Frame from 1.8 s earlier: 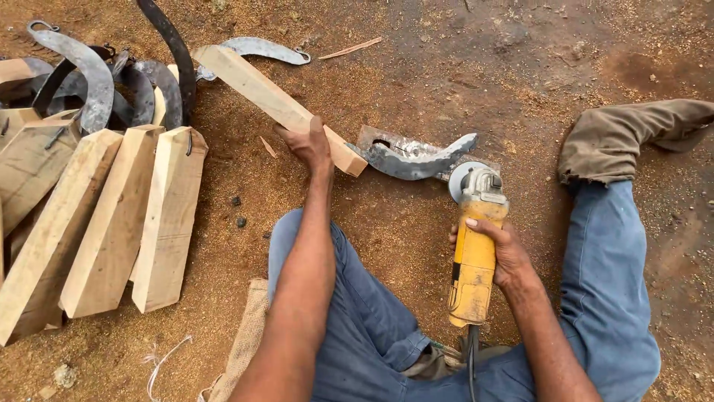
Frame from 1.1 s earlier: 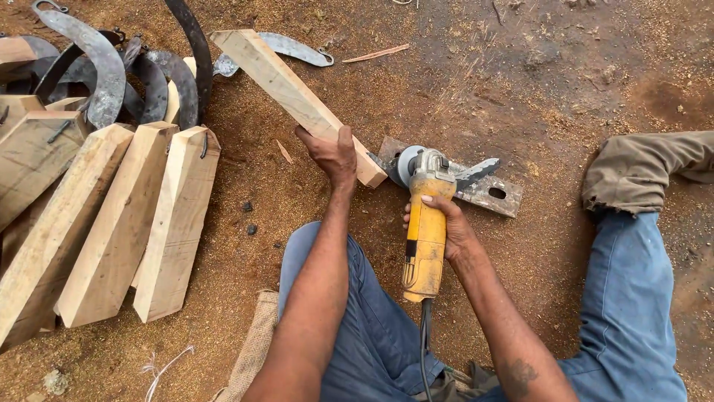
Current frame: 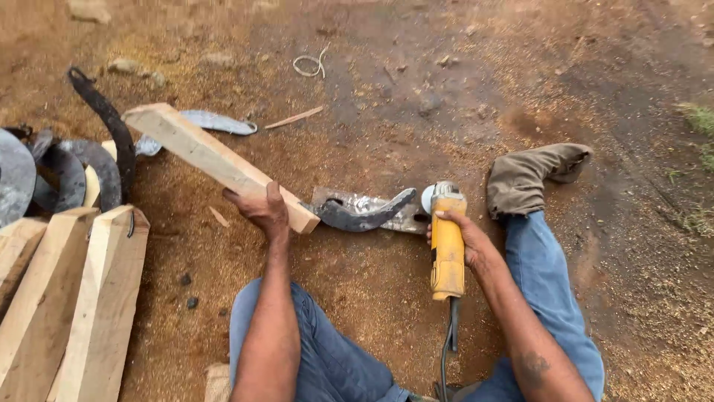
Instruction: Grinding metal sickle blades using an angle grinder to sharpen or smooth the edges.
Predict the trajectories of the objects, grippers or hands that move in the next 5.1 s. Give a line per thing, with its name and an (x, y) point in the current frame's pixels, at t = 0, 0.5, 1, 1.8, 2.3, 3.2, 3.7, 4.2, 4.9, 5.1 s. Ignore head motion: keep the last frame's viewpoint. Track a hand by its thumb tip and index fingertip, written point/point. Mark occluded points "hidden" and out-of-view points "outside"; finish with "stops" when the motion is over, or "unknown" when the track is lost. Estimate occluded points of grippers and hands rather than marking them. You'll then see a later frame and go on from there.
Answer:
yellow angle grinder: (447, 241) (475, 265) (475, 264) (432, 259) (415, 274) (415, 281) (431, 267) (413, 274) (449, 258) (459, 261)
sickle with wooden handle: (251, 184) (259, 193) (343, 297) (337, 305) (342, 306) (336, 308) (336, 308) (338, 306) (329, 312) (333, 319)
left hand: (271, 183)/(230, 181) (223, 181)/(260, 163) (356, 300)/(342, 320) (348, 307)/(328, 260) (353, 316)/(332, 264) (347, 314)/(327, 264) (347, 309)/(328, 261) (345, 310)/(328, 260) (334, 284)/(317, 260) (329, 345)/(365, 311)
right hand: (440, 213)/(433, 218) (479, 237)/(464, 234) (474, 235)/(461, 232) (422, 235)/(415, 238) (406, 249)/(400, 247) (401, 259)/(392, 261) (422, 245)/(418, 245) (406, 251)/(401, 248) (451, 232)/(438, 233) (465, 232)/(450, 231)

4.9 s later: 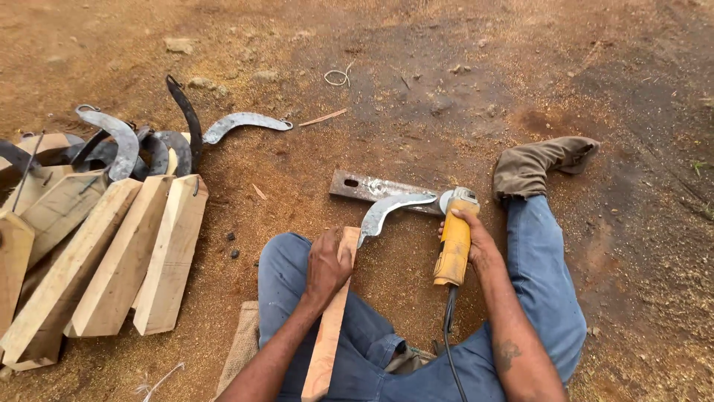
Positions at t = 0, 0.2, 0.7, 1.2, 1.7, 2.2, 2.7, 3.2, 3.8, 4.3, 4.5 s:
yellow angle grinder: (455, 237) (462, 236) (477, 234) (474, 233) (441, 211) (442, 212) (425, 226) (416, 233) (394, 230) (408, 238) (416, 238)
sickle with wooden handle: (340, 271) (339, 268) (358, 270) (299, 187) (297, 192) (300, 189) (299, 187) (302, 182) stops
left hand: (345, 247)/(332, 227) (336, 292)/(367, 261) (355, 279)/(368, 261) (254, 159)/(275, 144) (254, 183)/(269, 178) (257, 179)/(281, 170) (258, 178)/(280, 168) (262, 174)/(291, 167) (262, 175)/(288, 165) stops
right hand: (454, 211)/(445, 215) (465, 207)/(454, 210) (485, 204)/(468, 206) (480, 202)/(467, 207) (430, 190)/(429, 194) (433, 191)/(432, 196) (414, 207)/(414, 207) (405, 213)/(406, 215) (384, 206)/(381, 211) (400, 216)/(395, 223) (408, 213)/(404, 221)

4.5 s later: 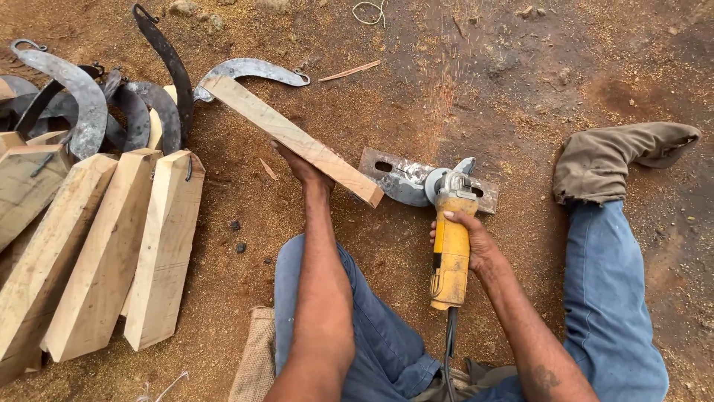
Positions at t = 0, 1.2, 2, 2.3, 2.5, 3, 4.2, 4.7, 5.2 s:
yellow angle grinder: (452, 241) (497, 208) (486, 196) (483, 193) (479, 189) (501, 239) (474, 202) (469, 209) (452, 215)
sickle with wooden handle: (324, 159) (320, 160) hidden hidden hidden hidden (383, 256) stops
left hand: (271, 148)/(299, 135) (272, 145)/(312, 144) unknown
right hand: (448, 214)/(438, 216) (495, 180)/(487, 184) unknown

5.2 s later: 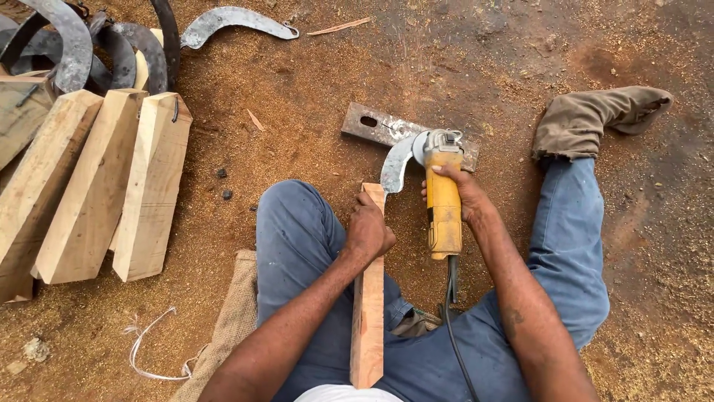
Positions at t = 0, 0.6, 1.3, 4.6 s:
yellow angle grinder: (443, 195) (436, 201) (434, 223) hidden
sickle with wooden handle: (370, 237) (369, 237) (370, 234) outside
sickle with wooden handle: (152, 175) (152, 175) (152, 175) (173, 61)
left hand: (380, 230)/(361, 199) (381, 229)/(360, 201) (382, 226)/(360, 198) (192, 99)/(148, 85)
right hand: (437, 169)/(428, 172) (427, 176)/(419, 181) (422, 194)/(414, 197) (525, 118)/(494, 118)

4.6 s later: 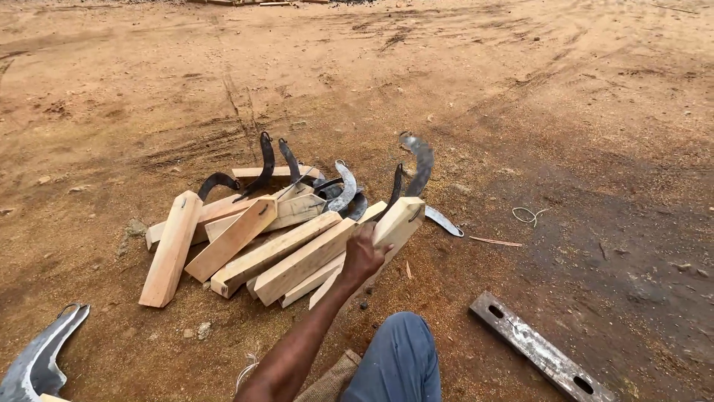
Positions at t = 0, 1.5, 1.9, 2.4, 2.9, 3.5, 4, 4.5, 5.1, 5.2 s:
yellow angle grinder: hidden outside outside outside outside (549, 391) (548, 388) (547, 390) (543, 396) (546, 397)
sickle with wooden handle: (393, 227) (507, 246) (541, 254) (539, 254) (537, 253) stops
left hand: (390, 247)/(373, 233) (512, 241)/(492, 209) (550, 241)/(548, 217) (556, 240)/(554, 218) (557, 239)/(554, 209) (554, 242)/(551, 211) (552, 243)/(545, 208) (553, 244)/(550, 219) (550, 246)/(544, 217) (551, 245)/(545, 223)
right hand: (671, 379)/(636, 366) outside (606, 380)/(594, 384) (589, 374)/(583, 376) (579, 375)/(572, 377) (567, 364)/(540, 360) (576, 364)/(538, 352) (577, 363)/(538, 353) (564, 366)/(533, 363) (566, 367)/(535, 364)

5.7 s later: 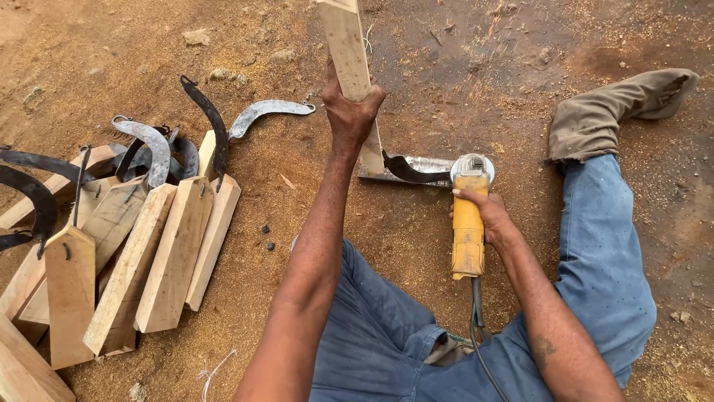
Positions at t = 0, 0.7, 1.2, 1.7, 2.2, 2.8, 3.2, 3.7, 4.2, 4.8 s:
yellow angle grinder: (469, 218) (460, 217) (462, 208) (469, 205) (508, 197) (520, 193) (517, 208) (502, 227) (489, 220) (492, 216)
sickle with wooden handle: (360, 114) (358, 117) (357, 117) (357, 114) (328, 126) (298, 167) (332, 207) (344, 214) (344, 205) (351, 206)
left hand: (374, 88)/(354, 58) (370, 89)/(350, 59) (372, 88)/(349, 58) (370, 87)/(353, 58) (333, 103)/(312, 85) (203, 158)/(189, 150) (274, 308)/(266, 302) (295, 311)/(282, 289) (298, 307)/(289, 297) (302, 323)/(302, 320)
right hand: (460, 193)/(461, 194) (449, 191)/(448, 192) (451, 181)/(453, 184) (459, 179)/(461, 180) (509, 169)/(502, 170) (525, 163)/(515, 161) (519, 179)/(508, 175) (493, 200)/(487, 199) (479, 196)/(476, 194) (484, 189)/(480, 188)

